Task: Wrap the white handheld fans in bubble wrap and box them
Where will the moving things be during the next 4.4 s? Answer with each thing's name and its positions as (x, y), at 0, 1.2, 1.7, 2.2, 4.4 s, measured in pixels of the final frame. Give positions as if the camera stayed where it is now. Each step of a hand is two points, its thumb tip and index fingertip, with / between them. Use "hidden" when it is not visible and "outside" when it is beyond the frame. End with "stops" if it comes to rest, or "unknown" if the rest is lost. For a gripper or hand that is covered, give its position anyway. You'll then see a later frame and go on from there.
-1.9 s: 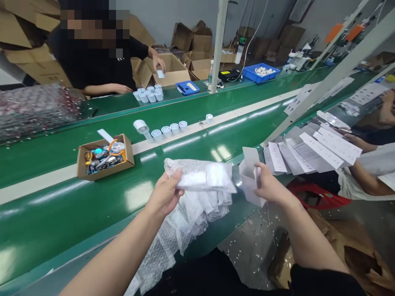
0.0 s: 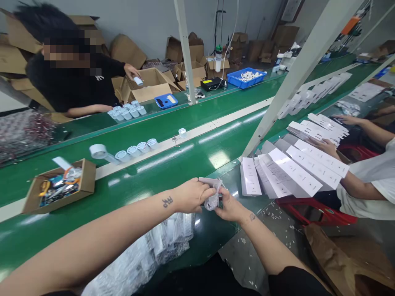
white product box: (213, 191) (167, 157) (216, 137) stops
white product box: (249, 177) (235, 180) (201, 180) (198, 197) (191, 153)
bubble-wrapped white fan: (212, 199) (170, 159) (175, 157) stops
bubble-wrapped white fan: hidden (186, 214) (184, 205) (187, 179) (197, 147)
bubble-wrapped white fan: hidden (158, 214) (158, 214) (158, 214) (168, 214)
left hand: (203, 208)/(212, 196) (172, 167)/(179, 164) (189, 227)/(197, 233) (184, 184)/(174, 174) (177, 220)/(185, 215)
right hand: (215, 207)/(214, 190) (233, 181)/(239, 158) (213, 195)/(206, 177) (202, 203)/(204, 185) (208, 210)/(204, 194)

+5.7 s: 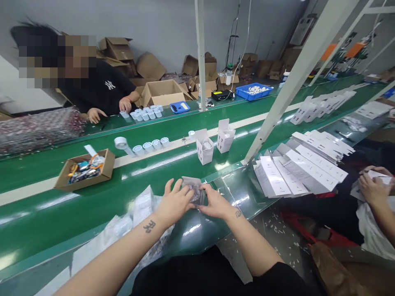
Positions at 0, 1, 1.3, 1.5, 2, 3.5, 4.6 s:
white product box: (194, 192) (164, 149) (181, 147) stops
white product box: hidden hidden (230, 167) (187, 186) (184, 201) (158, 170) (130, 165)
white product box: hidden hidden hidden hidden hidden (255, 179) (154, 192)
bubble-wrapped white fan: (192, 191) (169, 151) (170, 151) (170, 151) (170, 151) hidden hidden
bubble-wrapped white fan: hidden (161, 215) (161, 219) (161, 219) (158, 189) (156, 171) (129, 163)
bubble-wrapped white fan: hidden hidden hidden hidden (159, 219) (159, 219) (135, 200)
left hand: (191, 208)/(195, 197) (175, 162)/(174, 160) (155, 223)/(165, 221) (145, 225)/(150, 233) (160, 189)/(151, 164) (162, 179)/(160, 181) (148, 197)/(147, 189)
right hand: (196, 210)/(195, 190) (293, 162)/(290, 151) (232, 184)/(232, 168) (198, 200)/(200, 184) (186, 207)/(187, 188) (255, 175)/(258, 161) (183, 210)/(187, 193)

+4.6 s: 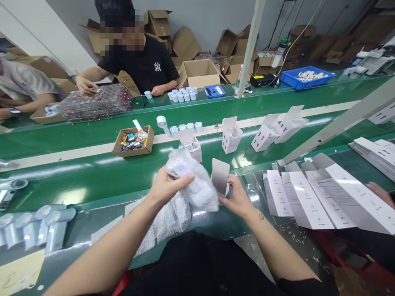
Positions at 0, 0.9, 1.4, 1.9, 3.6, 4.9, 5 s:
white product box: (220, 178) (206, 184) (153, 153) (162, 156) stops
white product box: hidden hidden (243, 185) (208, 183) (140, 166) (128, 164) (128, 164)
bubble-wrapped white fan: (193, 179) (205, 185) (153, 153) (148, 152) (148, 152) hidden hidden
bubble-wrapped white fan: (181, 212) (181, 212) (181, 212) (188, 202) (135, 167) (134, 160) (134, 160)
bubble-wrapped white fan: hidden hidden (163, 213) (163, 213) (163, 213) (143, 198) (154, 196)
left hand: (197, 178)/(194, 169) (197, 194)/(200, 196) (162, 169)/(165, 165) (186, 203)/(189, 201) (140, 175)/(144, 177) (142, 196)/(142, 185) (149, 198)/(150, 186)

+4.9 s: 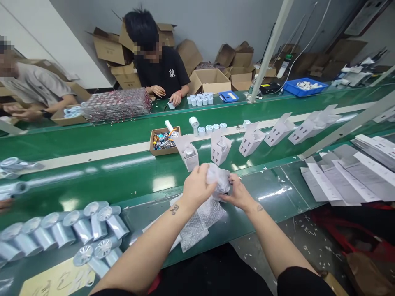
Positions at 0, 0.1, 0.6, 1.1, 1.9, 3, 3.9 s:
white product box: (225, 191) (229, 189) (232, 179) (220, 171) (183, 154) stops
bubble-wrapped white fan: (217, 178) (225, 177) (228, 186) (222, 180) (191, 152) stops
white handheld fan: (109, 252) (109, 252) (109, 252) (109, 252) (109, 252) (192, 227) (191, 243)
bubble wrap bag: hidden hidden (159, 226) (159, 226) (159, 226) (159, 240) (143, 225)
left hand: (216, 176)/(211, 168) (221, 178)/(217, 170) (225, 190)/(225, 181) (225, 185)/(224, 184) (100, 223)/(98, 234) (153, 234)/(151, 235) (161, 246)/(171, 244)
right hand: (221, 196)/(229, 181) (224, 196)/(232, 181) (230, 195)/(233, 183) (234, 159)/(236, 145) (208, 167)/(213, 162) (182, 220)/(182, 223) (174, 236)/(177, 228)

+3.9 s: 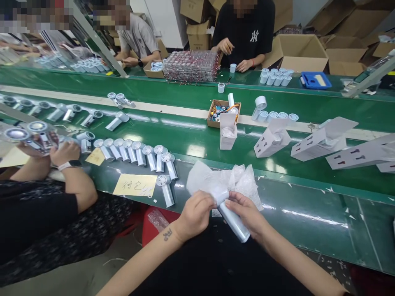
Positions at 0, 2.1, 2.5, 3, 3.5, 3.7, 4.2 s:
white handheld fan: (231, 215) (283, 192) (288, 194) stops
white handheld fan: (165, 189) hidden (257, 197) (267, 220) (256, 204) (249, 206) (223, 204)
bubble wrap bag: (205, 181) (283, 194) (288, 195) stops
bubble wrap bag: (223, 195) (223, 195) (224, 196) (230, 187) (216, 173) (211, 174) (210, 179)
right hand: (223, 203)/(222, 196) (274, 194)/(286, 191) (254, 192)/(252, 190) (277, 225)/(255, 211) (257, 203)/(250, 196) (248, 202)/(248, 197) (226, 205)/(221, 196)

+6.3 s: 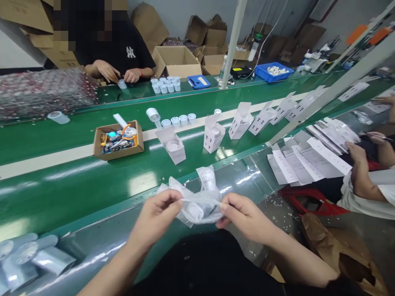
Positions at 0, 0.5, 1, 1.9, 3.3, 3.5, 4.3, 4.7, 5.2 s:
white product box: (276, 168) (278, 164) (273, 166) (232, 175) (232, 175) (232, 175) (221, 161) (220, 166) (219, 170)
white handheld fan: (208, 180) (208, 180) (207, 180) hidden (222, 211) (217, 200) (232, 173) (240, 175) (233, 171)
white handheld fan: (199, 209) (186, 192) (205, 209) stops
bubble wrap bag: (208, 179) (208, 179) (208, 181) hidden (222, 217) (218, 202) (232, 173) (240, 175) (234, 170)
bubble wrap bag: (199, 206) (194, 199) (205, 210) stops
left hand: (186, 206)/(187, 206) (187, 192)/(188, 195) (218, 201)/(211, 194) unknown
right hand: (215, 206)/(219, 217) (271, 166)/(278, 160) (264, 159)/(266, 152) (231, 199)/(231, 165) (220, 232)/(209, 205) unknown

